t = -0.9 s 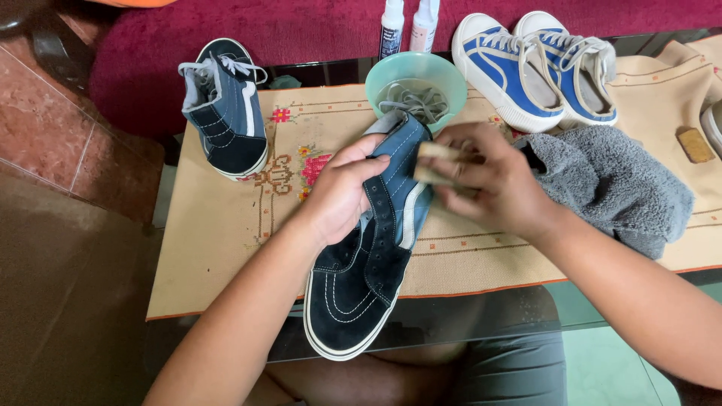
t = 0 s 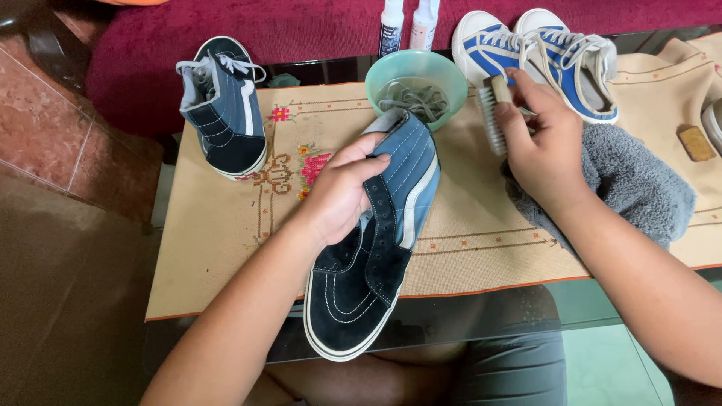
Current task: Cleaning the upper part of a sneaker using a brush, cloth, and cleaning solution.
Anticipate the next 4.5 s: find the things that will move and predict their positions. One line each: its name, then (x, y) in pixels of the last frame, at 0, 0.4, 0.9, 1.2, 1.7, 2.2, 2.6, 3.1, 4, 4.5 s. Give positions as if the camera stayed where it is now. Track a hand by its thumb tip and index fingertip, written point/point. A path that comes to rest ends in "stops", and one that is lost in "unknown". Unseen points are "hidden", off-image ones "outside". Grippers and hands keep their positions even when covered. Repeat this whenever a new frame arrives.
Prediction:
wooden brush with white bristles: (496, 113) (482, 127) (457, 149) (453, 145) (455, 147) (457, 152) (455, 151) (455, 145) (445, 171) (456, 140)
right hand: (503, 107)/(510, 73) (486, 120)/(484, 89) (439, 163)/(441, 122) (438, 162)/(440, 122) (436, 166)/(439, 124) (439, 165)/(444, 122) (441, 168)/(443, 127) (442, 163)/(439, 123) (437, 177)/(434, 139) (442, 155)/(447, 114)

